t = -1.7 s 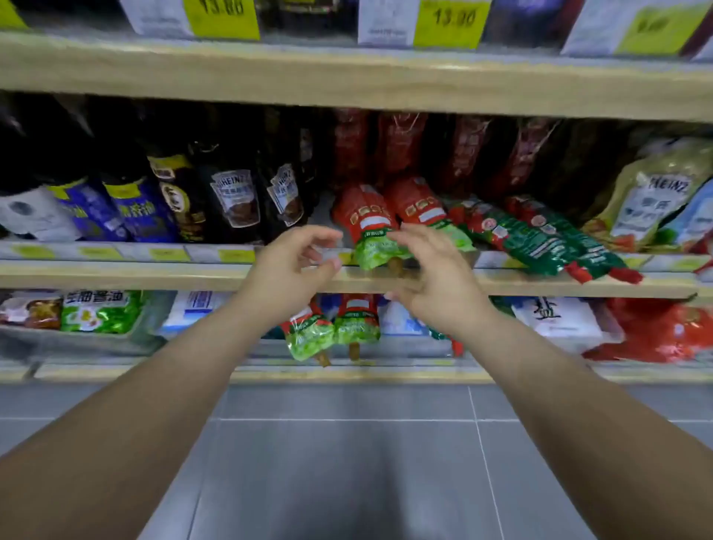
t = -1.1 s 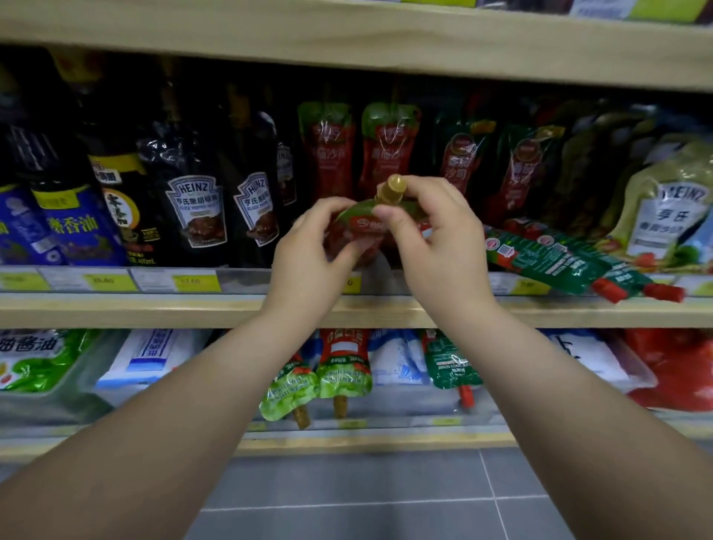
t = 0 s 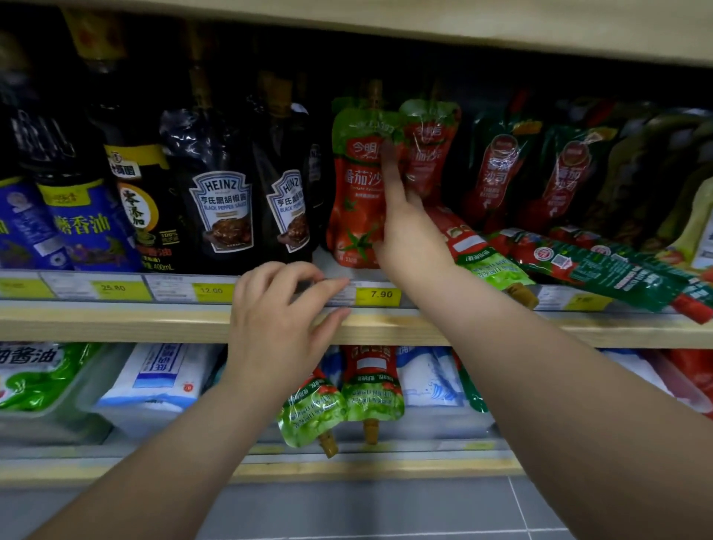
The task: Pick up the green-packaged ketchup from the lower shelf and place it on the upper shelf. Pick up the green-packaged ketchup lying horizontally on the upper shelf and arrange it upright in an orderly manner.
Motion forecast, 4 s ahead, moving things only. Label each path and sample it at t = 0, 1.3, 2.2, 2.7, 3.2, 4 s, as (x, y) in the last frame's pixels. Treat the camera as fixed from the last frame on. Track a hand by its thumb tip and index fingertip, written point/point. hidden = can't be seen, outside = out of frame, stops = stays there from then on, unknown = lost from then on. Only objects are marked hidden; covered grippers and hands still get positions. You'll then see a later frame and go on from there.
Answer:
red ketchup pouch with gold cap: (470, 249) (476, 242) (462, 204) (448, 197) (442, 190) (441, 188)
left hand: (344, 303)/(338, 279) (480, 282)/(477, 231) (460, 234)/(439, 181) (416, 301)/(402, 276) (417, 300)/(402, 275) (581, 286)/(574, 225)
right hand: (384, 236)/(389, 139) (532, 264)/(505, 241) (453, 249)/(525, 155) (445, 239)/(496, 152) (438, 230)/(494, 158) (707, 282)/(652, 263)

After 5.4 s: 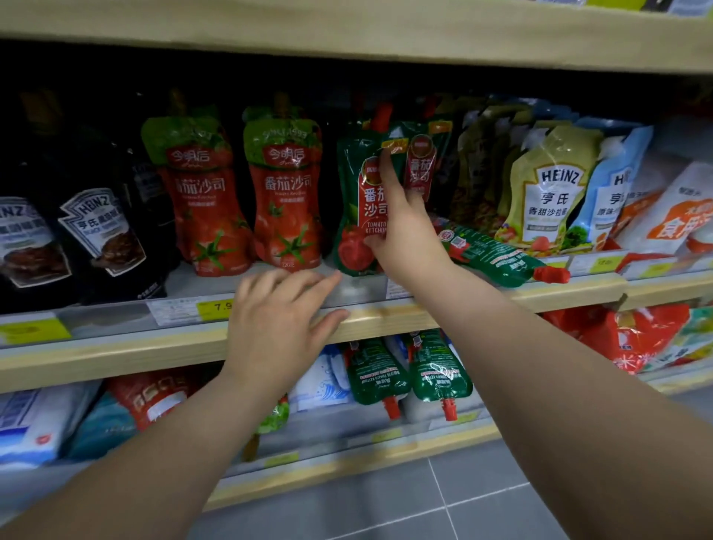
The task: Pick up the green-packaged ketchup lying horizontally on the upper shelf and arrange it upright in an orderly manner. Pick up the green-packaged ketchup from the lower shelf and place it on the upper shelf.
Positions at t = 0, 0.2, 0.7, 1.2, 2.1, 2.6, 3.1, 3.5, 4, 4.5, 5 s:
green ketchup pouch with red cap: (368, 204) (358, 196) (360, 189) (360, 189) (360, 189) (360, 189) (360, 189) (360, 186) stops
green ketchup pouch with red cap: (488, 254) (488, 254) (488, 254) (500, 251) (489, 206) (446, 197) (439, 189) stops
left hand: (343, 308)/(330, 274) (339, 308)/(330, 273) (342, 307)/(333, 273) (451, 299)/(439, 246) (460, 207)/(450, 195) (414, 280)/(398, 256) (407, 242)/(382, 197) (377, 226)/(363, 169) (400, 246)/(390, 198) (375, 405)/(384, 377) (367, 421)/(372, 369)
right hand: (370, 235)/(386, 148) (362, 230)/(376, 146) (395, 242)/(417, 184) (537, 280)/(499, 250) (451, 250)/(514, 157) (431, 230)/(469, 146) (437, 222)/(469, 141) (440, 221)/(471, 141) (444, 219)/(480, 164) (410, 413)/(400, 353) (402, 411)/(390, 389)

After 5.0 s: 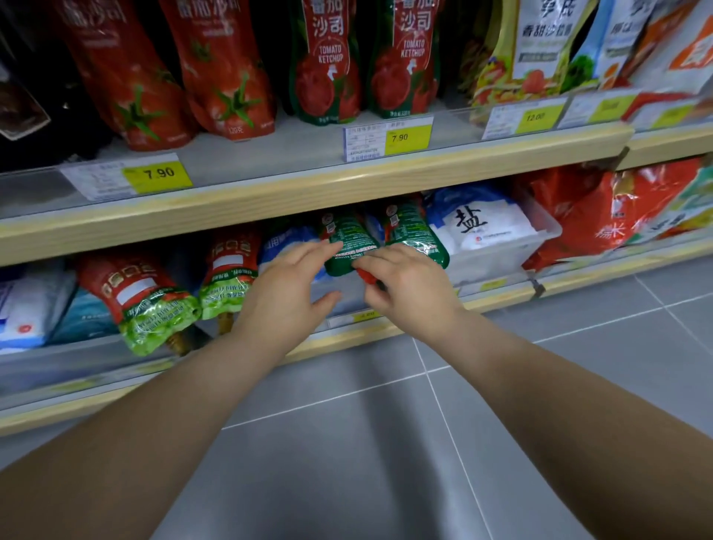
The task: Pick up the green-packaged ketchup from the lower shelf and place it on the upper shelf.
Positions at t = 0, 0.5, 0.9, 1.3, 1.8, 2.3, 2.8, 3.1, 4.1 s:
green ketchup pouch with red cap: (348, 241) (369, 217) (383, 189) (465, 23) (430, 15) (451, 17) (454, 23) stops
green ketchup pouch with red cap: (412, 232) (412, 232) (412, 232) (412, 232) (412, 232) (412, 232) (412, 232) (408, 233) (427, 189)
left hand: (337, 293)/(339, 244) (345, 203)/(346, 199) (366, 96)/(370, 91) (387, 33)/outside (367, 164)/(347, 118) (366, 167)/(348, 118) (363, 272)/(379, 238) (362, 295)/(376, 253) (394, 113)/(399, 110)
right hand: (373, 284)/(360, 264) (375, 244)/(414, 172) (341, 262)/(420, 151) (417, 118)/outside (436, 84)/outside (440, 85)/outside (392, 294)/(405, 223) (425, 272)/(412, 237) (390, 255)/(428, 193)

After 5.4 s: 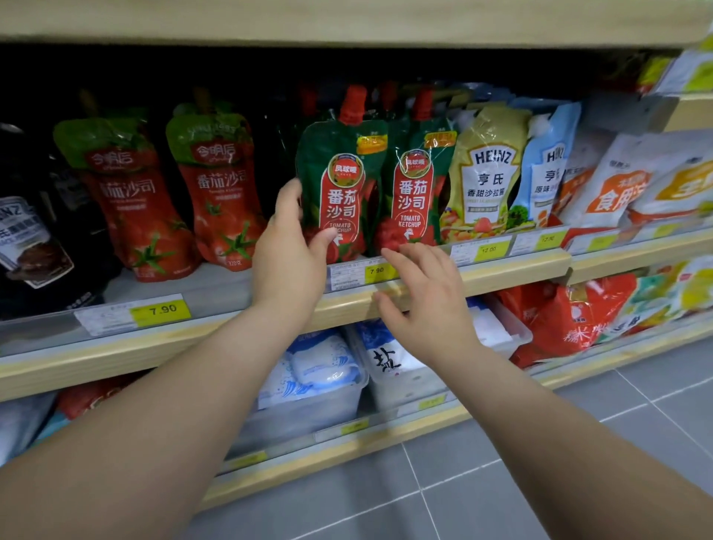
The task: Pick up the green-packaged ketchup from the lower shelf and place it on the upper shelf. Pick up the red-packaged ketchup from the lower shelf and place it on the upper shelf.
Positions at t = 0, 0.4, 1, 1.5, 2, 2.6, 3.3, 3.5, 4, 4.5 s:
red ketchup pouch with gold cap: (217, 387) (217, 387) (217, 387) (194, 397) (194, 399) (206, 316) (245, 205) (253, 207) (270, 208) (270, 208)
red ketchup pouch with gold cap: (95, 399) (95, 399) (95, 399) (95, 399) (95, 399) hidden hidden hidden hidden (82, 435)
left hand: (332, 225)/(296, 176) (333, 229)/(292, 180) (220, 368)/(228, 346) (141, 441)/(148, 404) (181, 405)/(191, 374) (161, 274)/(165, 258) (191, 326)/(181, 289) (190, 326)/(180, 289) (168, 363)/(163, 323) (54, 475)/(76, 430)
right hand: (381, 291)/(388, 254) (375, 291)/(386, 252) (256, 416)/(254, 382) (220, 453)/(206, 426) (185, 414)/(186, 389) (191, 389)/(227, 290) (230, 266)/(254, 170) (234, 263)/(266, 168) (222, 303)/(246, 248) (127, 513)/(112, 426)

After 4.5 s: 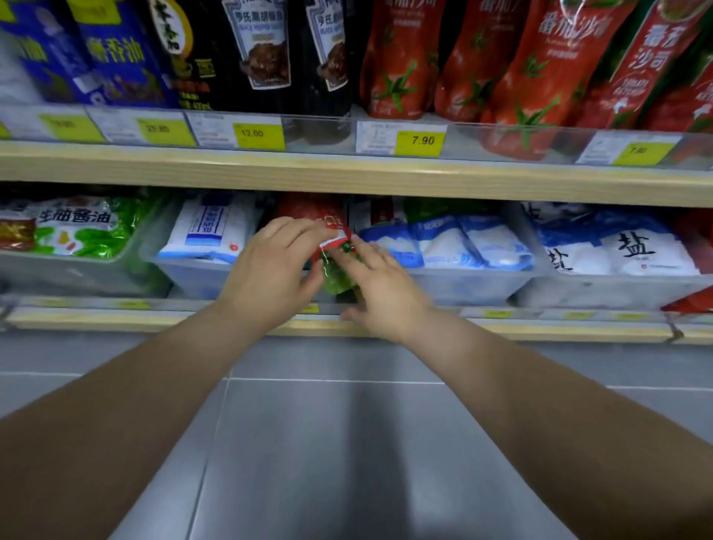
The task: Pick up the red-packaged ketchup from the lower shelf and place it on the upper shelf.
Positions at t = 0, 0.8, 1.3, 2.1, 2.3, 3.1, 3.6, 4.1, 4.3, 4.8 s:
green ketchup pouch with red cap: (685, 83) (685, 83) (685, 83) (685, 83) (685, 83) (685, 83) (685, 83) (685, 83) (685, 83) (702, 59)
green ketchup pouch with red cap: (635, 61) (635, 61) (635, 61) (635, 61) (635, 61) (635, 61) (635, 61) (635, 61) (635, 61) (631, 42)
red ketchup pouch with gold cap: (551, 61) (551, 61) (551, 61) (551, 61) (551, 61) (560, 41) (528, 43) (518, 43) (520, 39) (517, 37)
red ketchup pouch with gold cap: (325, 239) (356, 218) (429, 141) (437, 3) (428, 31) (424, 27) (420, 21) (411, 25) (414, 18) (419, 22)
left hand: (316, 261)/(330, 232) (341, 211)/(336, 195) (434, 64)/(403, 111) (380, 159)/(367, 119) (378, 154)/(368, 119) (449, 94)/outside (438, 94)/outside (405, 95)/outside (433, 91)/outside (645, 108)/outside
right hand: (342, 311)/(334, 243) (364, 223)/(395, 148) (379, 201)/(505, 73) (404, 68)/outside (399, 83)/outside (516, 96)/outside (500, 97)/outside (491, 97)/outside (513, 92)/outside (681, 100)/outside

